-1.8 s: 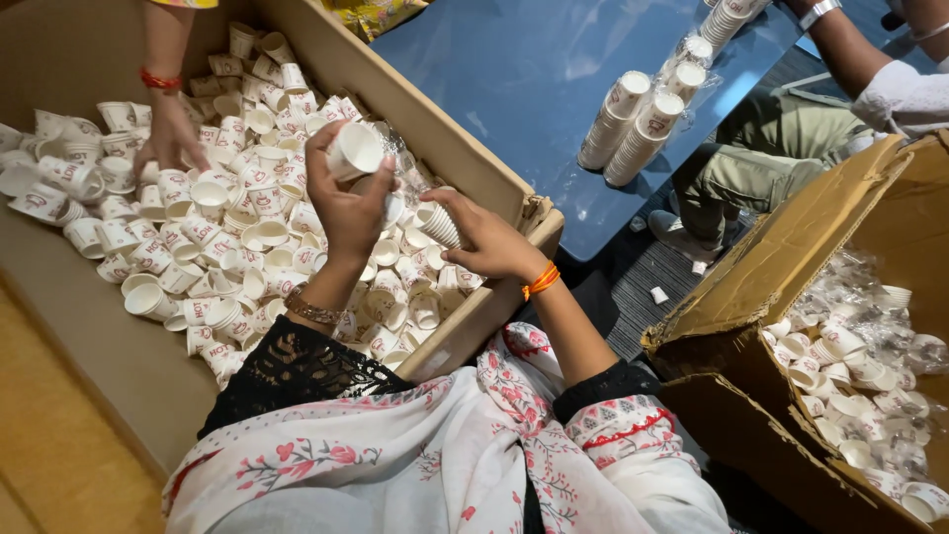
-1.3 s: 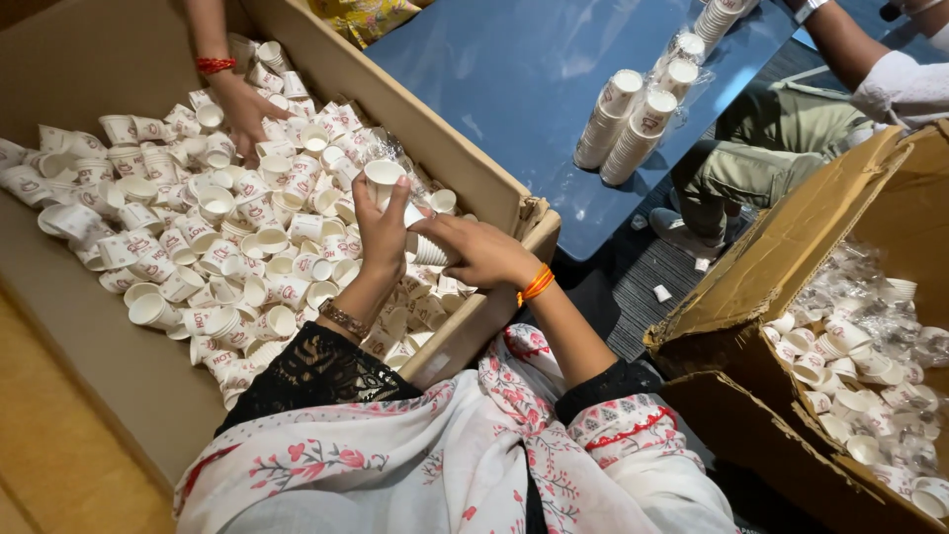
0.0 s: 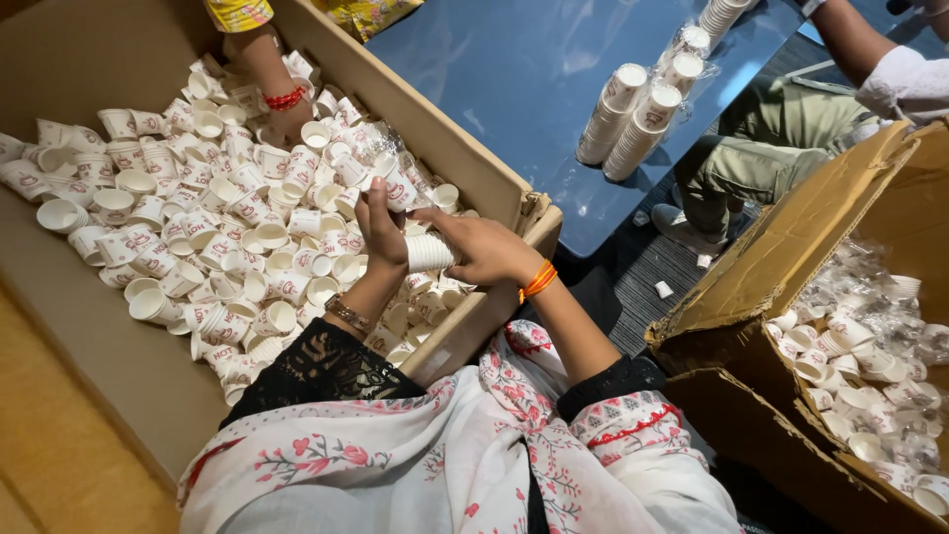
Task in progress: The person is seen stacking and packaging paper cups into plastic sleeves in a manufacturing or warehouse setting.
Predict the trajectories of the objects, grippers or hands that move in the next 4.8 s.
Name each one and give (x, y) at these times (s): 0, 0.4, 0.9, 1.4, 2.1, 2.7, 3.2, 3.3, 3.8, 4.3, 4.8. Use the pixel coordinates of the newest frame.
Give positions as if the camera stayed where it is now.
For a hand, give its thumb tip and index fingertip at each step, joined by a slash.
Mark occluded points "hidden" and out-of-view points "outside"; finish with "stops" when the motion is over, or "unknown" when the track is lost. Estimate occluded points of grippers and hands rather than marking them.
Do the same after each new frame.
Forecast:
stack of white paper cups: (430, 252) (446, 207) (454, 210) (527, 184) (596, 181) (515, 146) (472, 122) (477, 126) (565, 169) stops
left hand: (374, 181)/(393, 183) (381, 168)/(366, 131) (433, 190)/(443, 170) (469, 164)/(484, 159) (530, 157)/(529, 144) (477, 271)/(479, 250) (476, 267)/(477, 262) (477, 270)/(480, 267) (489, 260)/(494, 256) (467, 243)/(473, 236) (439, 163)/(424, 132)
right hand: (447, 273)/(416, 217) (444, 245)/(438, 180) (441, 248)/(450, 171) (524, 218)/(573, 174) (577, 197)/(616, 177) (557, 163)/(580, 136) (478, 161)/(464, 107) (481, 160)/(473, 110) (541, 189)/(572, 153) (543, 185)/(576, 151) (542, 194)/(574, 159)

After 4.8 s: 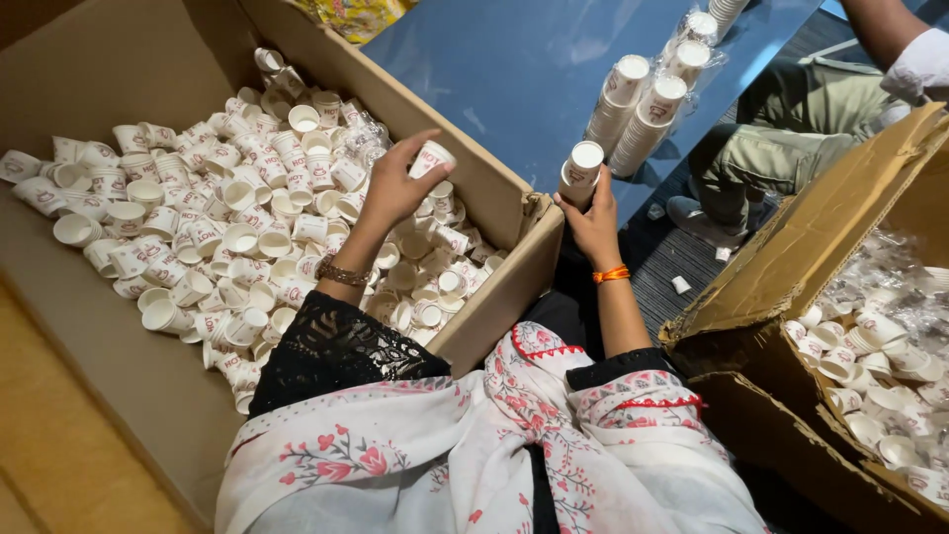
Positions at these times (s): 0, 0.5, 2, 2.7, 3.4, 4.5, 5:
stack of white paper cups: (580, 175) (580, 175) (580, 176) (598, 202) (596, 175) (596, 190) (598, 175)
white paper cup: (430, 160) (580, 156) hidden hidden hidden hidden hidden
white paper cup: hidden hidden (578, 117) (603, 161) (609, 145) hidden hidden
white paper cup: hidden hidden hidden (564, 195) (526, 161) hidden (598, 158)
left hand: (451, 168)/(435, 137) (588, 182)/(586, 129) (610, 111)/(606, 78) (613, 115)/(624, 153) (546, 64)/(562, 108) (625, 162)/(631, 147) (618, 170)/(607, 131)
right hand: (556, 196)/(589, 159) (568, 205)/(579, 164) (554, 200)/(577, 165) (603, 175)/(635, 133) (589, 155)/(619, 124) (563, 197)/(576, 167) (573, 187)/(588, 163)

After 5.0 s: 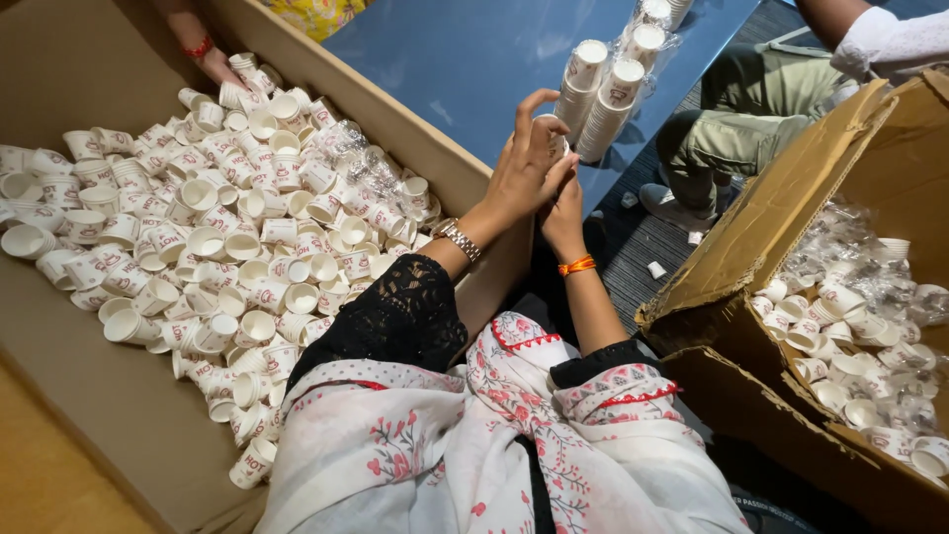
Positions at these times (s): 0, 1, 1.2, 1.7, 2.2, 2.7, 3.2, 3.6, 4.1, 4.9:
stack of white paper cups: (556, 163) (560, 157) (566, 159) (580, 157) (580, 157) (580, 157) (580, 157) (580, 157) (580, 157) (569, 153)
clear plastic sleeve: hidden (372, 171) (369, 164) (420, 128) (511, 176) (518, 164) (549, 176) (562, 246) (583, 90) (569, 138)
left hand: (576, 157)/(560, 119) (402, 220)/(403, 196) (389, 197)/(389, 191) (416, 77)/(400, 72) (497, 106)/(489, 101) (389, 39)/(385, 77) (553, 218)/(564, 222) (545, 201)/(535, 191) (555, 140)/(569, 119) (530, 165)/(536, 151)
right hand: (536, 177)/(550, 154) (535, 182)/(575, 154) (541, 190)/(582, 162) (542, 206)/(564, 174) (518, 237)/(543, 183) (576, 217)/(577, 213) (567, 234)/(578, 211) (583, 223)/(597, 182) (614, 140)/(624, 124) (581, 172)/(588, 159)

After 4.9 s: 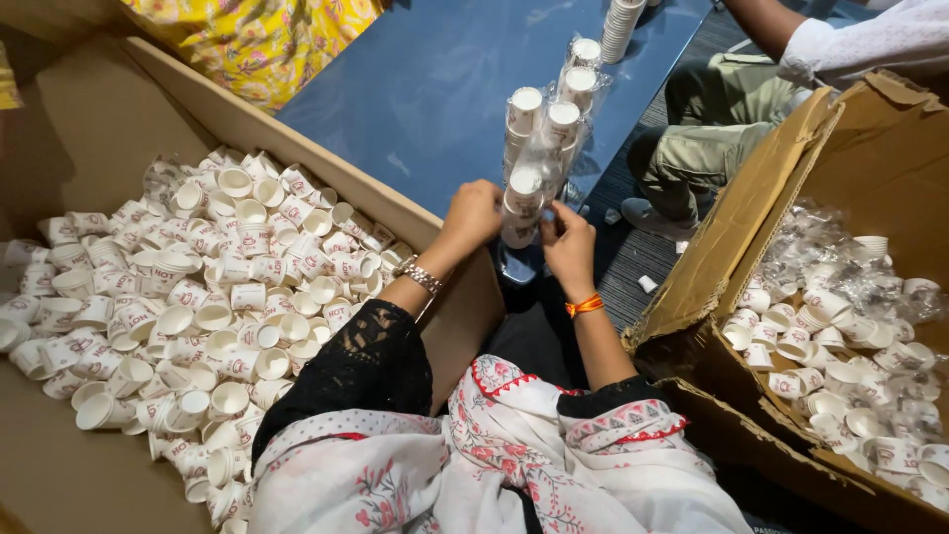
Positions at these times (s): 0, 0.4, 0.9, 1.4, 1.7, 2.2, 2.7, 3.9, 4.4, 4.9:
stack of white paper cups: (520, 208) (541, 216) (551, 356) (565, 351) (540, 315) (535, 346) (551, 313) (542, 91) (547, 99) (547, 99)
clear plastic sleeve: (531, 181) (542, 207) (550, 346) (564, 343) (544, 306) (536, 342) (551, 310) (543, 91) (547, 99) (547, 99)
left hand: (497, 209)/(502, 195) (515, 221)/(512, 212) (569, 246)/(570, 244) (587, 288)/(585, 284) (563, 268)/(568, 266) (594, 275)/(583, 276) (551, 224)/(562, 244) (545, 222)/(538, 215) (554, 228)/(540, 211) (560, 241)/(549, 221)
right hand: (546, 213)/(552, 198) (554, 236)/(553, 227) (603, 272)/(602, 263) (603, 283)/(620, 284) (576, 289)/(583, 289) (577, 289)/(579, 296) (545, 281)/(552, 245) (513, 127)/(593, 88) (511, 141)/(590, 92) (518, 278)/(534, 243)

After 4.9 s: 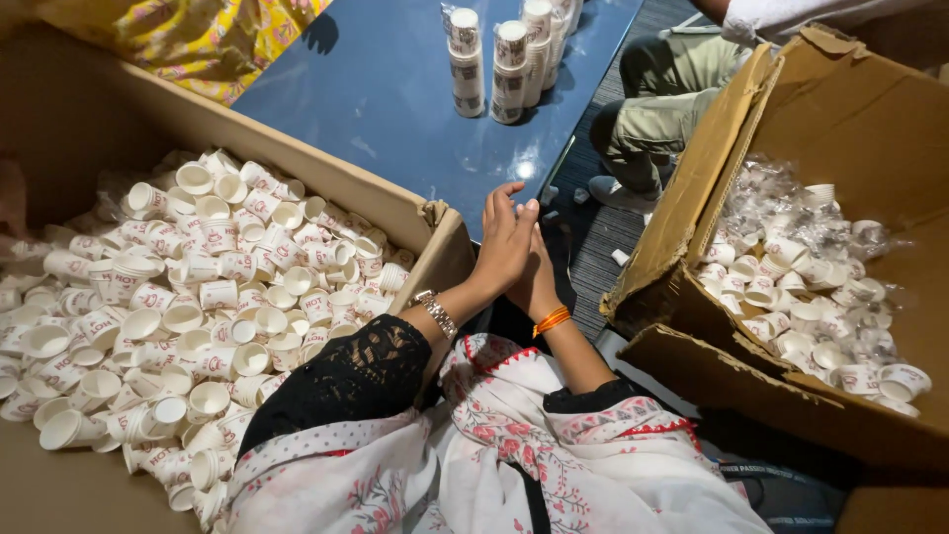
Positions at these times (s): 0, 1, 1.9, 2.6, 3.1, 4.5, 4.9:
short stack of white paper cups: hidden hidden (323, 223) (321, 222) (326, 233) (323, 248) (329, 245)
left hand: (531, 207)/(519, 189) (358, 313)/(352, 287) (329, 242)/(308, 198) (316, 230)/(290, 183) (196, 184)/(220, 181) (331, 266)/(310, 186) (343, 251)/(316, 204)
right hand: (492, 249)/(505, 213) (315, 268)/(309, 255) (317, 243)/(320, 218) (326, 245)/(321, 197) (318, 257)/(307, 213) (339, 256)/(320, 217) (340, 266)/(330, 239)

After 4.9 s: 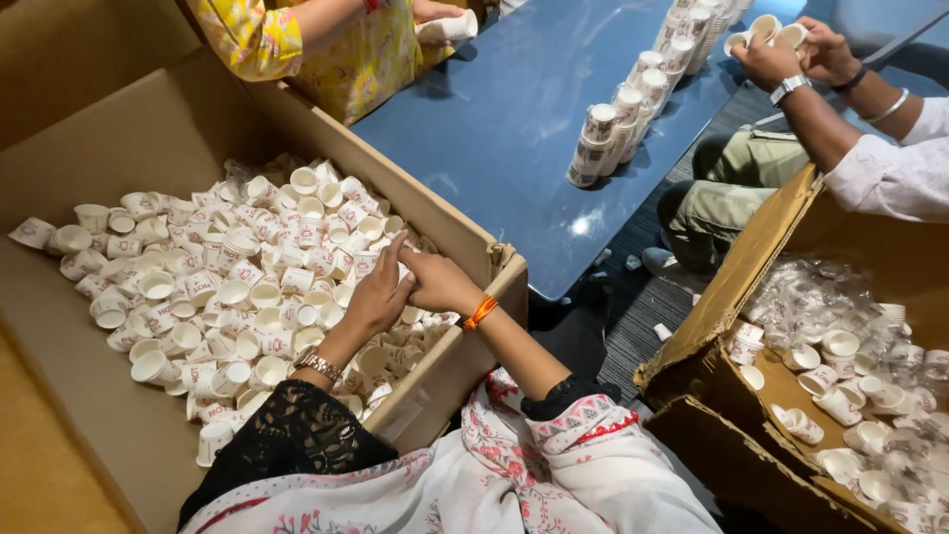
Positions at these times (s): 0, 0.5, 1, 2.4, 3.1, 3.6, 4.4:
short stack of white paper cups: (403, 268) (405, 281) (399, 292) (396, 249) (394, 268) (393, 263) (393, 280)
left hand: (415, 275)/(400, 231) (408, 285)/(407, 278) (424, 321)/(428, 298) (404, 281)/(413, 257) (383, 238)/(386, 225) (375, 288)/(354, 265) (405, 331)/(390, 316)
right hand: (408, 289)/(404, 263) (400, 302)/(396, 270) (393, 313)/(388, 285) (385, 263)/(382, 222) (383, 293)/(395, 230) (384, 284)/(396, 240) (396, 297)/(387, 262)

